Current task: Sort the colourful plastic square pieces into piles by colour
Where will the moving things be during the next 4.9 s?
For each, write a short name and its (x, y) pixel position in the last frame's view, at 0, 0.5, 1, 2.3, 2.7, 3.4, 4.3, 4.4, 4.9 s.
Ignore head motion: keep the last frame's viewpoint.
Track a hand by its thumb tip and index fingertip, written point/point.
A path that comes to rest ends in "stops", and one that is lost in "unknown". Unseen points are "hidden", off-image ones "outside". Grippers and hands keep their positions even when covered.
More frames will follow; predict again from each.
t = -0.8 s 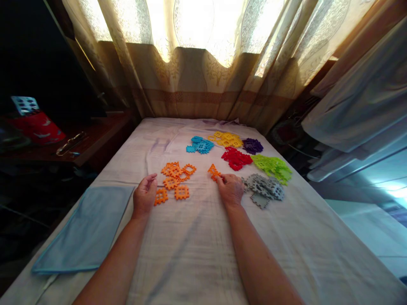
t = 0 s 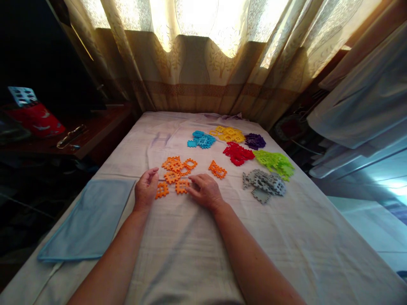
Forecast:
orange square window piece: (182, 187) (183, 188) (193, 175) (221, 170) (221, 170) hidden hidden hidden hidden
orange square frame piece: (162, 190) (162, 190) (162, 190) (162, 190) (160, 191) (207, 162) (218, 168) stops
left hand: (157, 175)/(157, 170) (157, 174)/(158, 170) (157, 174)/(157, 169) (142, 172)/(142, 168) (143, 171)/(144, 168) (145, 172)/(145, 167) stops
right hand: (188, 188)/(188, 179) (182, 196)/(186, 185) (199, 177)/(199, 177) (201, 177)/(197, 174) (159, 199)/(162, 185) (201, 168)/(209, 162) (181, 180)/(177, 171) (178, 184)/(174, 175) (175, 186)/(174, 183)

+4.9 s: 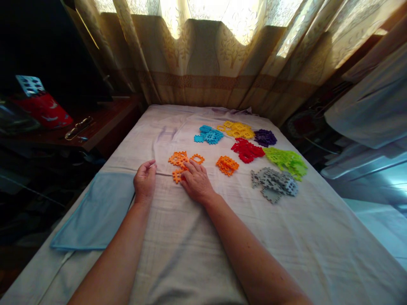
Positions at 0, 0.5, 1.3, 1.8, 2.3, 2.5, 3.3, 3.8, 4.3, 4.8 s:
orange toothed plastic piece: (178, 176) (178, 177) (185, 169) (235, 162) (236, 165) (236, 165) hidden hidden hidden hidden
orange plastic frame piece: (191, 166) (191, 166) (191, 166) (191, 166) (191, 166) (191, 167) (227, 160) (225, 161) (229, 163) hidden
orange square with round hole: (198, 158) (198, 158) (198, 158) (198, 158) (198, 158) (198, 158) (198, 158) (198, 158) (195, 158) (228, 167)
right hand: (182, 181)/(181, 178) (182, 180)/(180, 179) (188, 174)/(188, 172) (236, 166)/(236, 166) (213, 164)/(208, 162) (196, 171)/(191, 167) (225, 159)/(224, 161) (223, 158)/(221, 159) (196, 164)/(196, 162) (226, 173)/(227, 171)

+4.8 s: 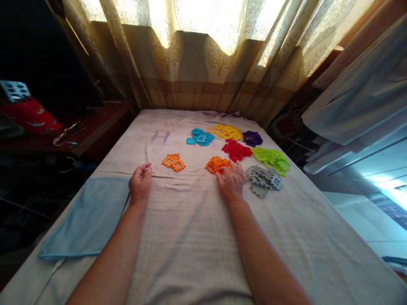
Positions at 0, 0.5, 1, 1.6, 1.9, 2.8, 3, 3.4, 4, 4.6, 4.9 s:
orange square piece: (177, 166) (177, 166) (177, 166) (218, 158) (217, 161) (218, 164) (218, 164) hidden hidden hidden hidden
orange square window piece: (170, 161) (170, 161) (170, 161) (170, 161) (170, 161) (169, 164) (169, 165) (186, 161) (177, 174) (193, 161) (206, 156)
orange triangle piece: hidden hidden hidden (176, 158) (176, 158) (184, 161) (185, 161) (189, 163) (181, 170) (179, 175) (179, 176)
left hand: (149, 170)/(149, 164) (149, 170)/(149, 165) (149, 170)/(150, 165) (150, 169)/(150, 165) (150, 169)/(150, 166) (149, 170)/(150, 165) (149, 169)/(150, 165) (149, 170)/(150, 165) (151, 170)/(154, 165) (165, 181)/(176, 176) (167, 181)/(175, 176)
right hand: (218, 173)/(218, 171) (213, 174)/(213, 172) (175, 172)/(181, 168) (217, 159)/(222, 158) (215, 159)/(218, 158) (169, 169)/(172, 168) (169, 169)/(171, 168) (188, 165)/(188, 165) (177, 182)/(177, 181) (200, 158)/(198, 161) (214, 151)/(213, 154)

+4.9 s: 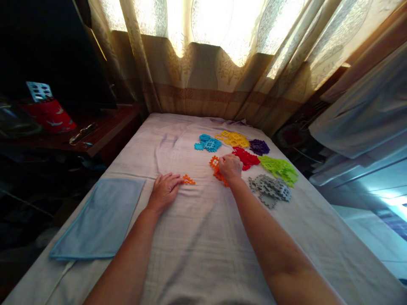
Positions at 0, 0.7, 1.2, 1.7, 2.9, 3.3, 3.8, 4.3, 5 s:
orange triangle piece: (188, 180) (186, 181) (225, 166) hidden hidden hidden hidden hidden hidden
pile of grey pieces: (270, 189) (270, 189) (270, 189) (268, 188) (201, 167) stops
pile of lime green pieces: (279, 169) (279, 169) (279, 169) (279, 169) (270, 167) (234, 163) (222, 165) stops
pile of red pieces: (246, 158) (246, 158) (246, 158) (246, 158) (238, 159) (224, 150) (221, 144) (211, 146) hidden
pile of yellow pieces: (233, 139) (233, 139) (233, 139) (233, 139) (233, 139) (233, 139) (233, 139) (219, 137) hidden
pile of purple pieces: (259, 147) (259, 147) (259, 147) (259, 147) (259, 147) (259, 147) (253, 146) (235, 147) (210, 149)
left hand: (176, 185)/(184, 181) (178, 185)/(182, 179) (176, 185)/(181, 179) (179, 185)/(179, 178) (186, 196)/(182, 174) (185, 195)/(182, 174) (187, 196)/(182, 171) (182, 190)/(178, 169) (169, 156)/(166, 155)
right hand: (223, 158)/(222, 160) (191, 183)/(190, 181) (225, 165)/(224, 165) (289, 183)/(288, 183) (279, 158)/(275, 159) (234, 152)/(230, 151) (261, 137)/(263, 139) (218, 135)/(218, 136) (237, 143)/(238, 143)

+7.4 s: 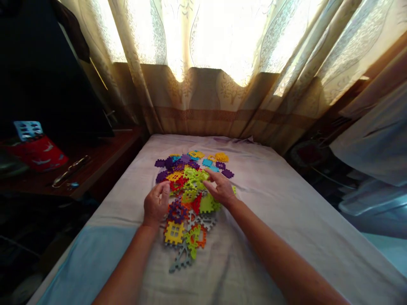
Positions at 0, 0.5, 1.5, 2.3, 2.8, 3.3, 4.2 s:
heap of mixed colourful pieces: (189, 193) (189, 194) (188, 194) (190, 182) (186, 194) (183, 196) (189, 202)
left hand: (165, 184)/(169, 183) (176, 160)/(172, 159) (179, 241)/(184, 203) unknown
right hand: (203, 182)/(202, 171) (208, 157)/(214, 154) (197, 236)/(194, 200) (216, 169)/(221, 166) (190, 168)/(189, 162) (178, 156)/(185, 149) (190, 193)/(192, 169)

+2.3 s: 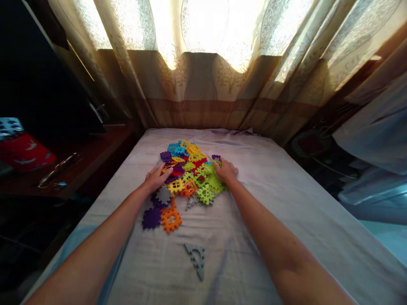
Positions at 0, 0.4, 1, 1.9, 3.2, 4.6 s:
heap of mixed colourful pieces: (188, 176) (183, 189) (180, 191) (185, 198) (192, 193) (192, 193)
grey triangle piece: (196, 258) (196, 258) (196, 258) (196, 258) (196, 258) (260, 223)
solid grey square piece: (163, 195) (163, 195) (163, 195) (163, 195) (163, 195) (178, 223)
right hand: (213, 162)/(218, 159) (186, 162)/(185, 156) (174, 150)/(181, 142) (186, 189)/(187, 163) (230, 258)/(221, 246) (260, 227)/(257, 225)

